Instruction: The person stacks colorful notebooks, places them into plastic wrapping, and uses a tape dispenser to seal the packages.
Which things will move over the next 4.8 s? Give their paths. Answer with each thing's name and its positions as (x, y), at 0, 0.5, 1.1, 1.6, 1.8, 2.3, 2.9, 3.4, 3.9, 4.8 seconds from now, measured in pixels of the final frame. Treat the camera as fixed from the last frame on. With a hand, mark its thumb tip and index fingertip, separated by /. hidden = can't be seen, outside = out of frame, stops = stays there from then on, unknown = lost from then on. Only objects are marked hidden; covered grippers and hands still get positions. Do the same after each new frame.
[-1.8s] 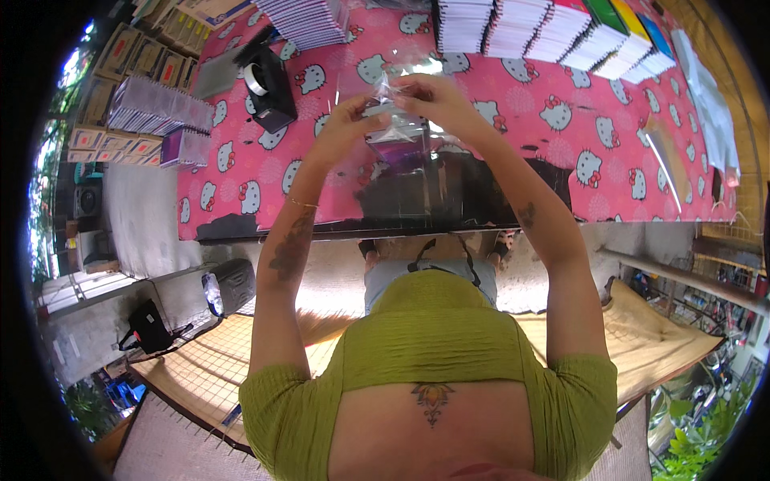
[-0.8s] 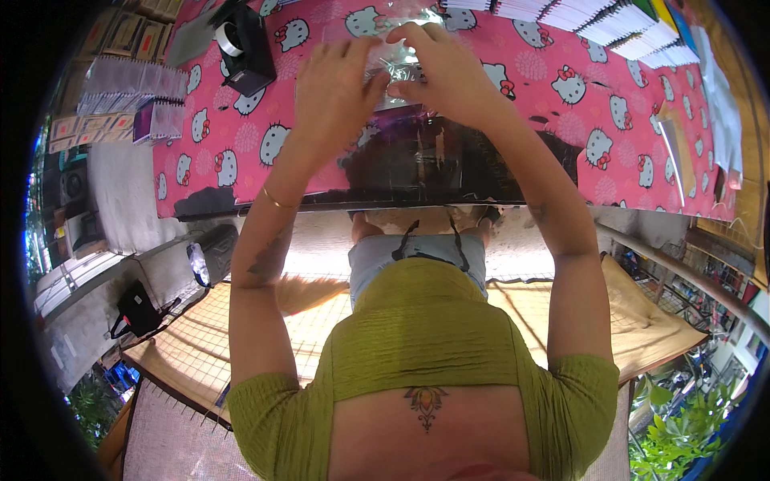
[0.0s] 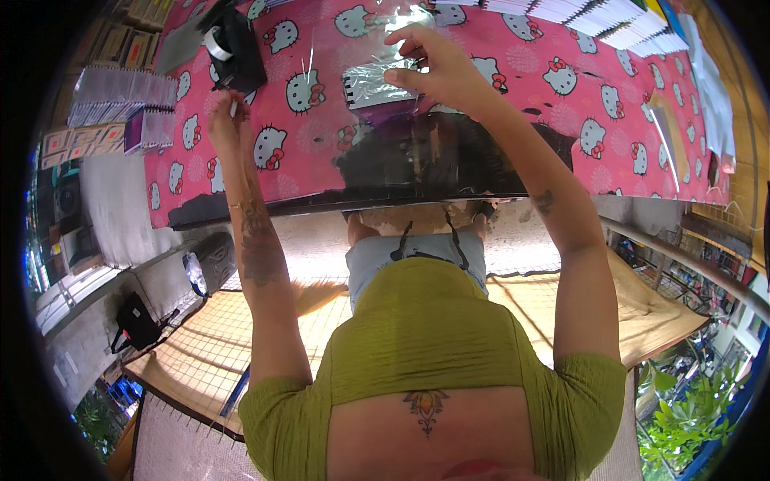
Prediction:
plastic-wrapped bundle of notebooks with purple cover: (380, 94) (377, 93) (379, 93) (390, 97) (399, 95) (396, 89) (360, 105) (342, 125) (338, 127) (362, 118)
strip of clear tape: (233, 108) (329, 63) (381, 56) hidden hidden hidden hidden hidden hidden hidden
left hand: (224, 91)/(226, 90) (306, 70)/(311, 60) (371, 67)/(364, 59) (389, 59)/(383, 24) (414, 116)/(403, 43) (383, 98)/(370, 59) (352, 114)/(339, 62) (230, 76)/(230, 74) (239, 102)/(241, 92) (372, 86)/(378, 77)
right hand: (388, 75)/(390, 42) (384, 77)/(387, 44) (387, 79)/(388, 41) (400, 76)/(407, 43) (396, 77)/(402, 42) (406, 83)/(413, 61) (365, 129)/(374, 71) (337, 135)/(336, 107) (332, 127)/(331, 100) (381, 141)/(358, 105)

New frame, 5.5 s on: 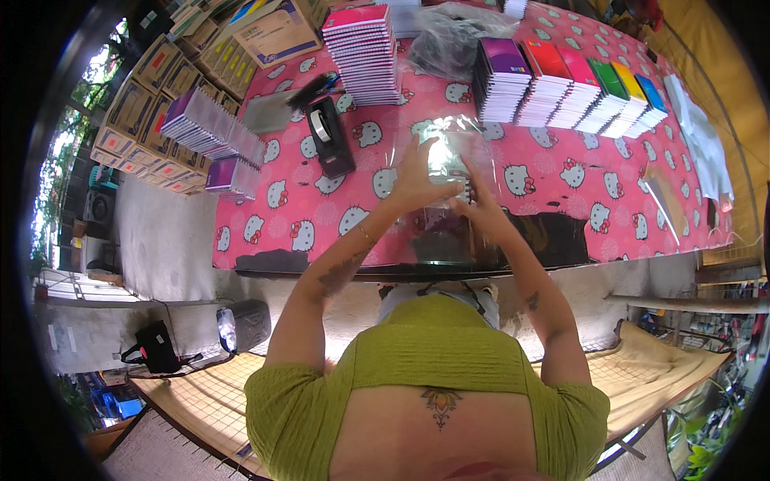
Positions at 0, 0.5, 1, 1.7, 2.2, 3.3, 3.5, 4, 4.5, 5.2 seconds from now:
plastic-wrapped bundle of notebooks with purple cover: (445, 202) (441, 208) (440, 210) (440, 194) (442, 184) (447, 185) (443, 189) (298, 161) (220, 162) (272, 130)
strip of clear tape: hidden hidden hidden hidden (404, 178) (450, 175) hidden hidden hidden hidden
left hand: (451, 179)/(435, 136) (435, 189)/(441, 168) (438, 196)/(435, 188) (331, 147)/(330, 151) (388, 178)/(388, 173) (451, 183)/(436, 179) (438, 181)/(443, 176) (329, 189)/(313, 170) (206, 179)/(209, 193) (603, 135)/(610, 111)
right hand: (453, 197)/(459, 164) (455, 201)/(453, 163) (453, 205)/(454, 183) (456, 189)/(460, 175) (453, 191)/(458, 175) (454, 193)/(456, 175) (451, 195)/(459, 169) (442, 189)/(446, 155) (508, 207)/(508, 195) (650, 117)/(655, 102)

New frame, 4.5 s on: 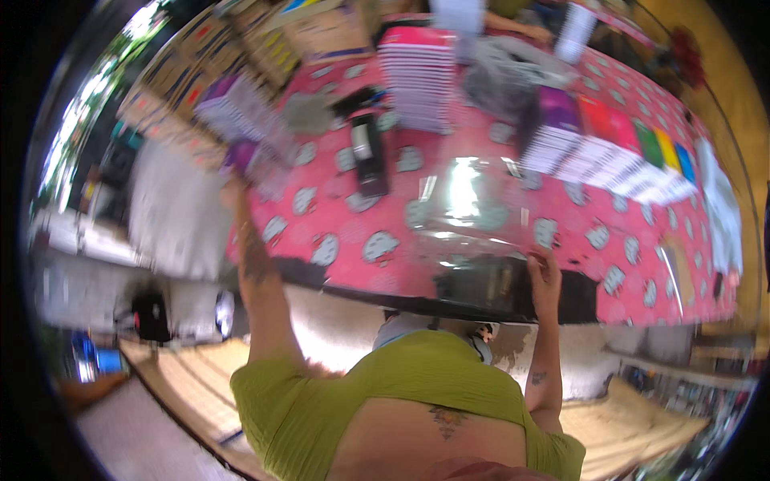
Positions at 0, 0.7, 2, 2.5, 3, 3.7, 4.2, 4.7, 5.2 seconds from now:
stack of assorted colorful spiral notebooks: hidden hidden (593, 269) (593, 269) (594, 269) (609, 270) (609, 270) (609, 270) (574, 262)
left hand: (231, 174)/(232, 187) (631, 202)/(643, 180) (605, 150)/(608, 137) (603, 155)/(605, 137) (572, 281)/(585, 268) (632, 153)/(635, 145) (578, 172)/(578, 151) (541, 144)/(547, 130) (559, 251)/(552, 238)
right hand: (529, 258)/(531, 246) (676, 181)/(684, 166) (633, 211)/(637, 201) (638, 176)/(647, 155) (596, 274)/(596, 269) (644, 211)/(652, 197) (646, 216)/(659, 202) (674, 204)/(680, 194) (601, 258)/(596, 255)

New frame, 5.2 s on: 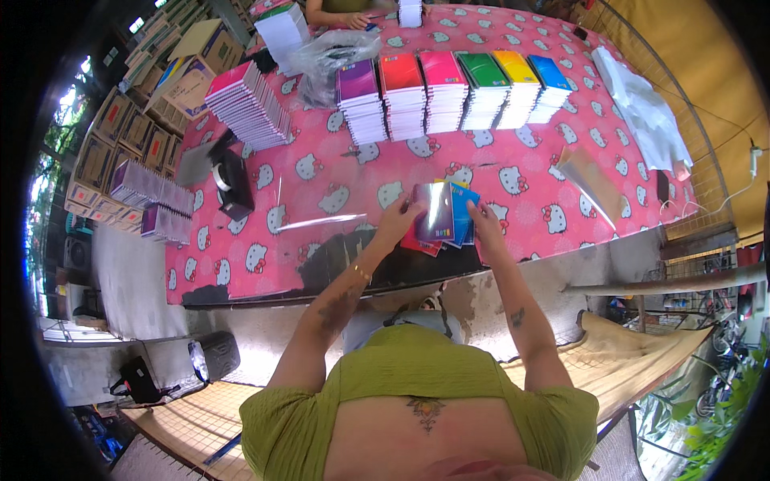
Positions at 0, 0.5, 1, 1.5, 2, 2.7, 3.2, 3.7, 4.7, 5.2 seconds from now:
stack of assorted colorful spiral notebooks: (439, 216) (423, 231) (412, 233) (414, 233) (418, 234) (302, 220) (323, 216) stops
clear plastic wrapping sheet: hidden hidden (331, 230) (331, 230) (331, 230) (330, 224) (332, 221) (329, 224) (320, 204) (323, 199)
left hand: (423, 211)/(418, 200) (405, 248)/(418, 227) (415, 249)/(398, 206) (416, 253)/(398, 216) (424, 255)/(405, 200) (299, 212)/(295, 219) (314, 206)/(301, 223) (307, 273)/(305, 266) (287, 221)/(288, 217) (297, 184)/(297, 182)
right hand: (470, 203)/(471, 203) (442, 207)/(431, 210) (420, 250)/(429, 199) (407, 253)/(425, 215) (414, 255)/(423, 222) (362, 243)/(361, 193) (351, 212)/(355, 200) (366, 263)/(360, 256) (361, 210)/(359, 202) (326, 251)/(322, 224)

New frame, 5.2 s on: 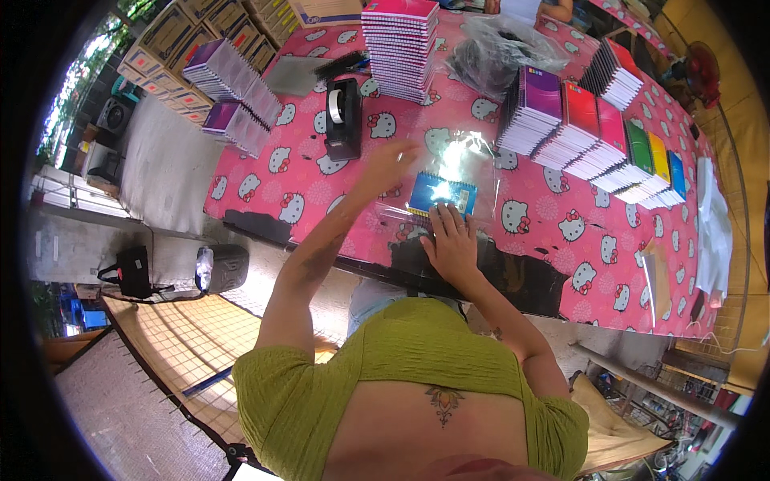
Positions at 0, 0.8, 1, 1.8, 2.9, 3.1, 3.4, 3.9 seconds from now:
left hand: (421, 155)/(418, 152) (445, 174)/(453, 164) (439, 204)/(446, 195) (436, 213)/(444, 198) (334, 163)/(327, 161) (424, 187)/(420, 188) (439, 203)/(418, 200) (431, 212)/(434, 198)
right hand: (426, 239)/(435, 210) (426, 235)/(430, 208) (424, 235)/(429, 208) (453, 224)/(464, 195) (449, 226)/(453, 206) (447, 228)/(451, 208) (444, 230)/(450, 208) (464, 160)/(457, 165)

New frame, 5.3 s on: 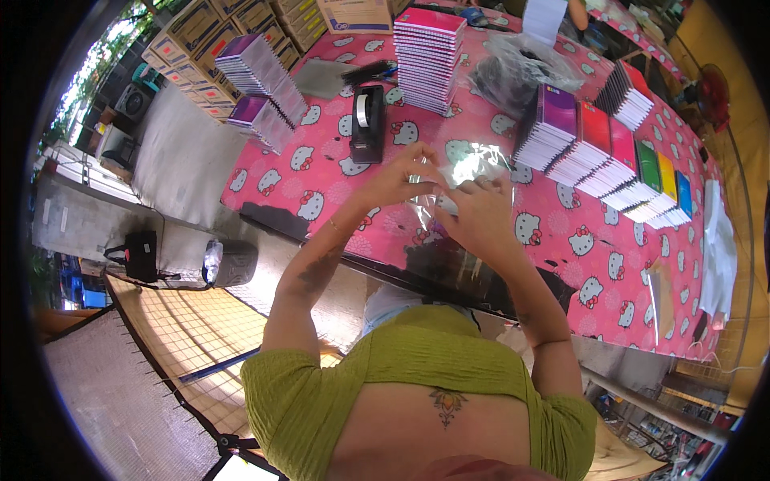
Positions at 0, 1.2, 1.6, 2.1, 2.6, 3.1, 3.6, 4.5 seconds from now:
stack of assorted colorful spiral notebooks: (448, 207) (456, 211) (455, 217) (453, 217) (457, 212) (456, 212) (454, 214) (462, 224)
clear plastic wrapping sheet: (445, 192) (459, 201) (456, 207) (455, 205) (458, 201) (457, 202) (455, 205) (463, 219)
left hand: (434, 193)/(444, 185) (449, 202)/(455, 186) (450, 209)/(453, 198) (445, 212)/(446, 200) (447, 188)/(437, 169) (357, 144)/(357, 144) (453, 193)/(450, 178) (469, 219)/(460, 183)
right hand: (441, 210)/(459, 188) (465, 207)/(463, 186) (460, 213)/(462, 203) (459, 212)/(463, 194) (467, 199)/(476, 182) (467, 197)/(477, 182) (468, 197)/(480, 184) (454, 232)/(437, 231)

